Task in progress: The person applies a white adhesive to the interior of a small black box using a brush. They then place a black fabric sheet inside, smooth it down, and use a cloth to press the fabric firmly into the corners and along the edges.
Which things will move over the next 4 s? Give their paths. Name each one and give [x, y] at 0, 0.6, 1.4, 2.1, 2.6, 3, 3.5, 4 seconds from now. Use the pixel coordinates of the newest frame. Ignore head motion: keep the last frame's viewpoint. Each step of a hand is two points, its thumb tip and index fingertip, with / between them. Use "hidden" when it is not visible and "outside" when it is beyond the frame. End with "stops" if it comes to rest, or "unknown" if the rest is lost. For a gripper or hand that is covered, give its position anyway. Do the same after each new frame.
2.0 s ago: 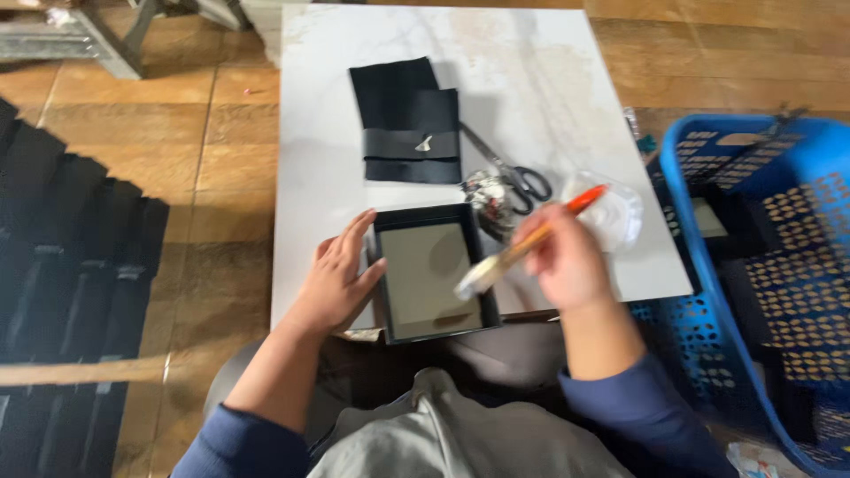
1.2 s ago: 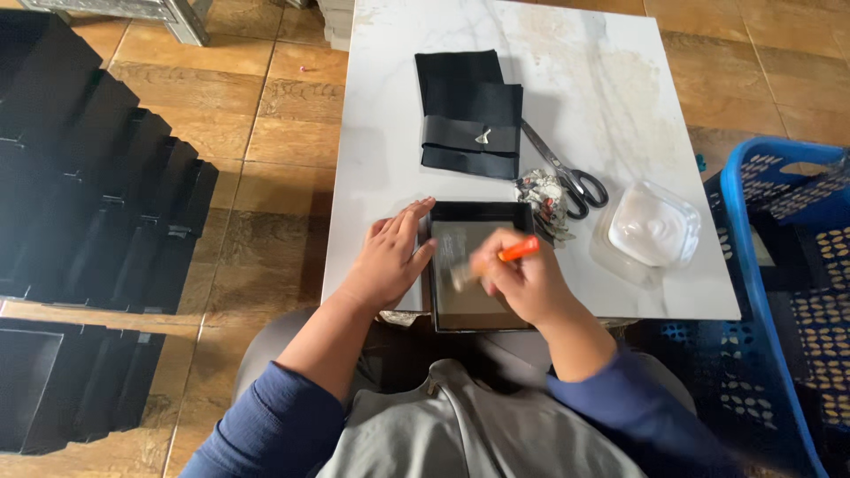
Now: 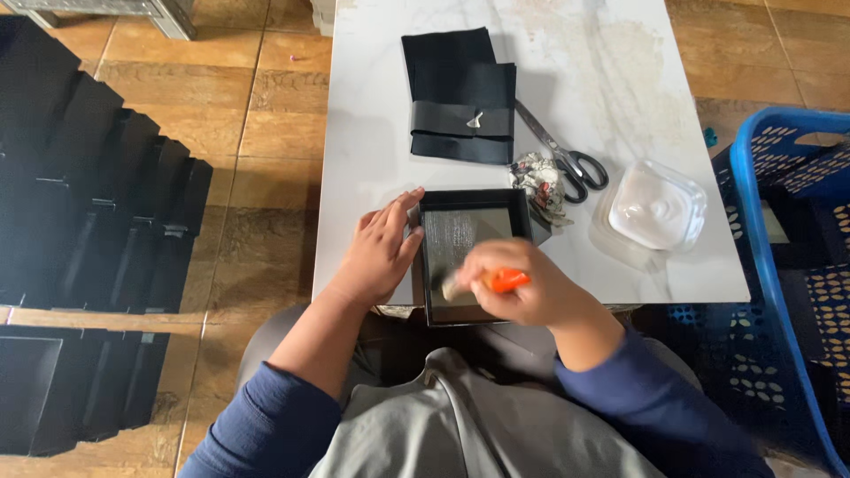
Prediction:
orange-handled paintbrush: [483, 281] [518, 260] [492, 305] [466, 259] [500, 324] [470, 253] [505, 285] [467, 256]
right hand: [466, 282]/[463, 283] [502, 255]/[510, 279] [474, 312]/[471, 306] [454, 264]/[462, 258] [487, 336]/[493, 333] [460, 260]/[461, 247] [489, 294]/[497, 290] [458, 263]/[459, 253]

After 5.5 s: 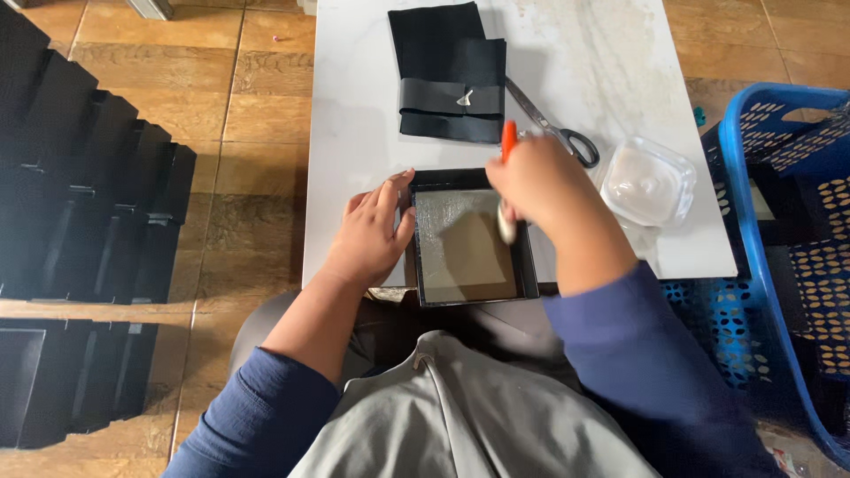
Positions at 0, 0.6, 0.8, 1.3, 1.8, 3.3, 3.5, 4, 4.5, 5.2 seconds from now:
orange-handled paintbrush: [509, 183] [514, 259] [498, 255] [742, 134] [701, 160] [521, 215] [498, 218] [525, 235] [516, 209] [477, 238]
right hand: [486, 169]/[507, 189] [496, 269]/[504, 271] [481, 265]/[483, 255] [737, 121]/[732, 131] [710, 140]/[703, 152] [507, 216]/[510, 219] [487, 216]/[499, 219] [509, 237]/[525, 259] [494, 207]/[487, 202] [458, 244]/[451, 240]

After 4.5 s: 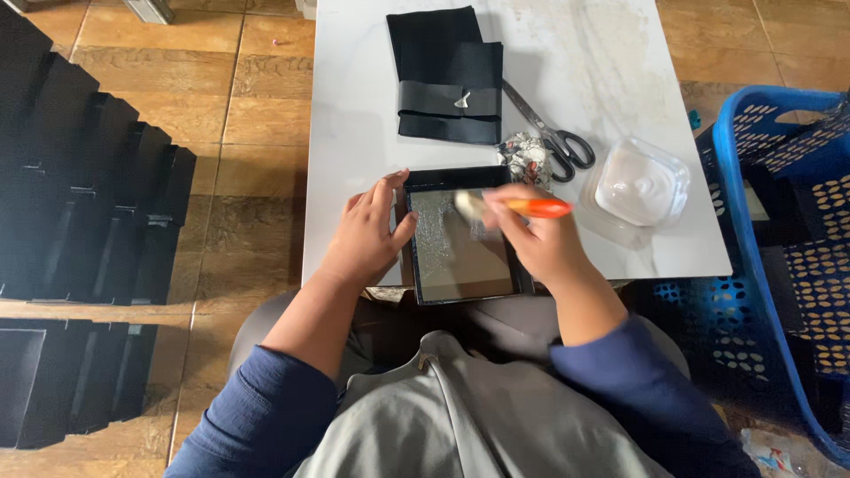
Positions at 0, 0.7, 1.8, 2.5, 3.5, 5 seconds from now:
small black open box: [466, 235] [466, 236] [464, 236] [416, 211] [463, 231] [460, 227]
orange-handled paintbrush: [511, 207] [473, 236] [503, 228] [639, 241] [475, 207] [455, 238]
left hand: [414, 213]/[405, 177] [412, 213]/[407, 179] [412, 209]/[405, 179] [428, 297]/[394, 266] [407, 235]/[402, 185] [407, 238]/[399, 190]
right hand: [490, 206]/[482, 201] [454, 241]/[448, 238] [492, 232]/[507, 246] [632, 224]/[615, 237] [462, 213]/[456, 200] [447, 243]/[439, 234]

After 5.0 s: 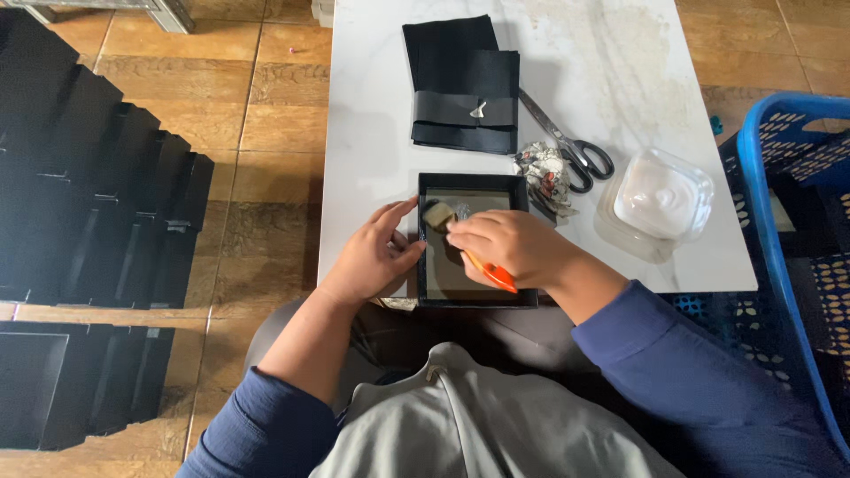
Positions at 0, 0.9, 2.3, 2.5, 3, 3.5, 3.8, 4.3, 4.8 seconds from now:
orange-handled paintbrush: [470, 251] [458, 238] [523, 207] [601, 192] [530, 236] [479, 232] [472, 231] [469, 231] [516, 179]
right hand: [462, 256]/[455, 246] [449, 244]/[446, 229] [500, 203]/[521, 232] [592, 180]/[580, 181] [515, 236]/[522, 251] [463, 233]/[467, 228] [453, 231]/[457, 226] [461, 238]/[462, 227] [505, 185]/[522, 197]

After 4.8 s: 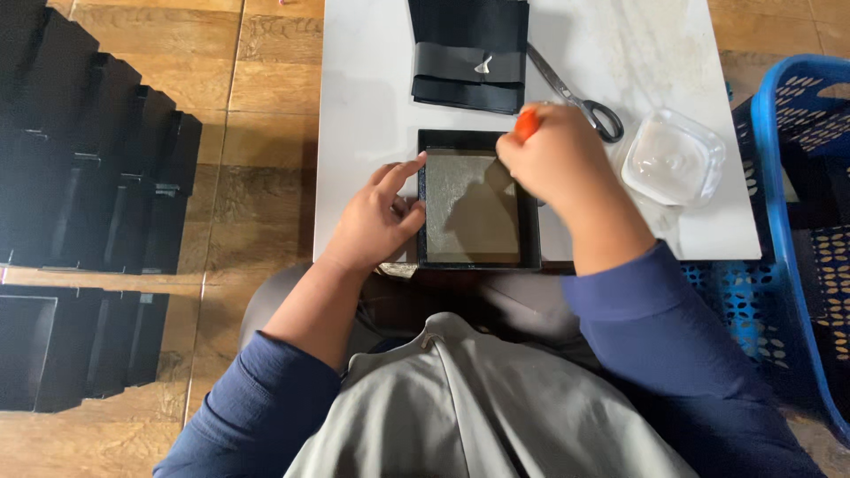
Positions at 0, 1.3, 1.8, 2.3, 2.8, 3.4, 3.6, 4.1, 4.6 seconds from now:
orange-handled paintbrush: [525, 137] [492, 181] [468, 184] [488, 243] [524, 163] [537, 186] [533, 138] [545, 183] [518, 189]
right hand: [512, 143]/[530, 156] [475, 181]/[473, 172] [455, 190]/[462, 181] [462, 251]/[465, 241] [504, 158]/[511, 152] [515, 186]/[518, 194] [510, 128]/[524, 135] [527, 165]/[535, 184] [500, 190]/[506, 192]

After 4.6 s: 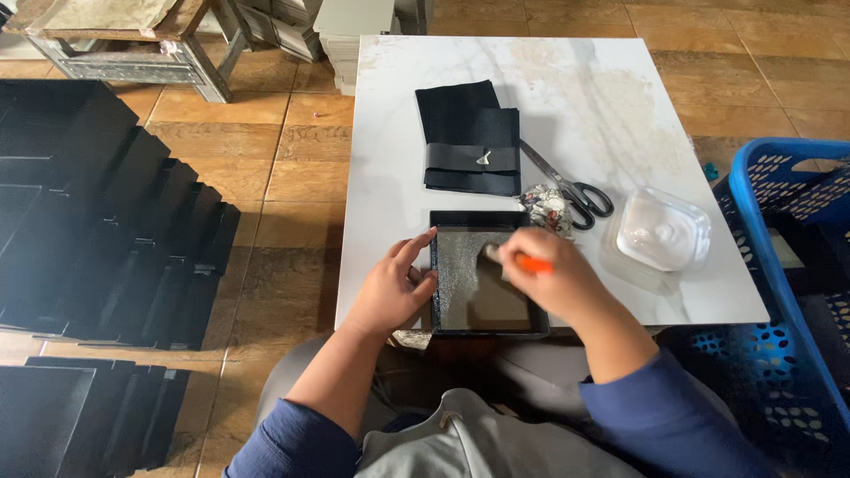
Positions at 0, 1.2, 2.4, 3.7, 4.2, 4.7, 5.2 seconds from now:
orange-handled paintbrush: [517, 259] [512, 297] [488, 251] [522, 296] [524, 248] [504, 304] [536, 262]
right hand: [501, 260]/[507, 262] [490, 306]/[484, 314] [468, 253]/[469, 250] [503, 304]/[496, 306] [511, 250]/[514, 249] [485, 310]/[488, 313] [523, 265]/[517, 270]

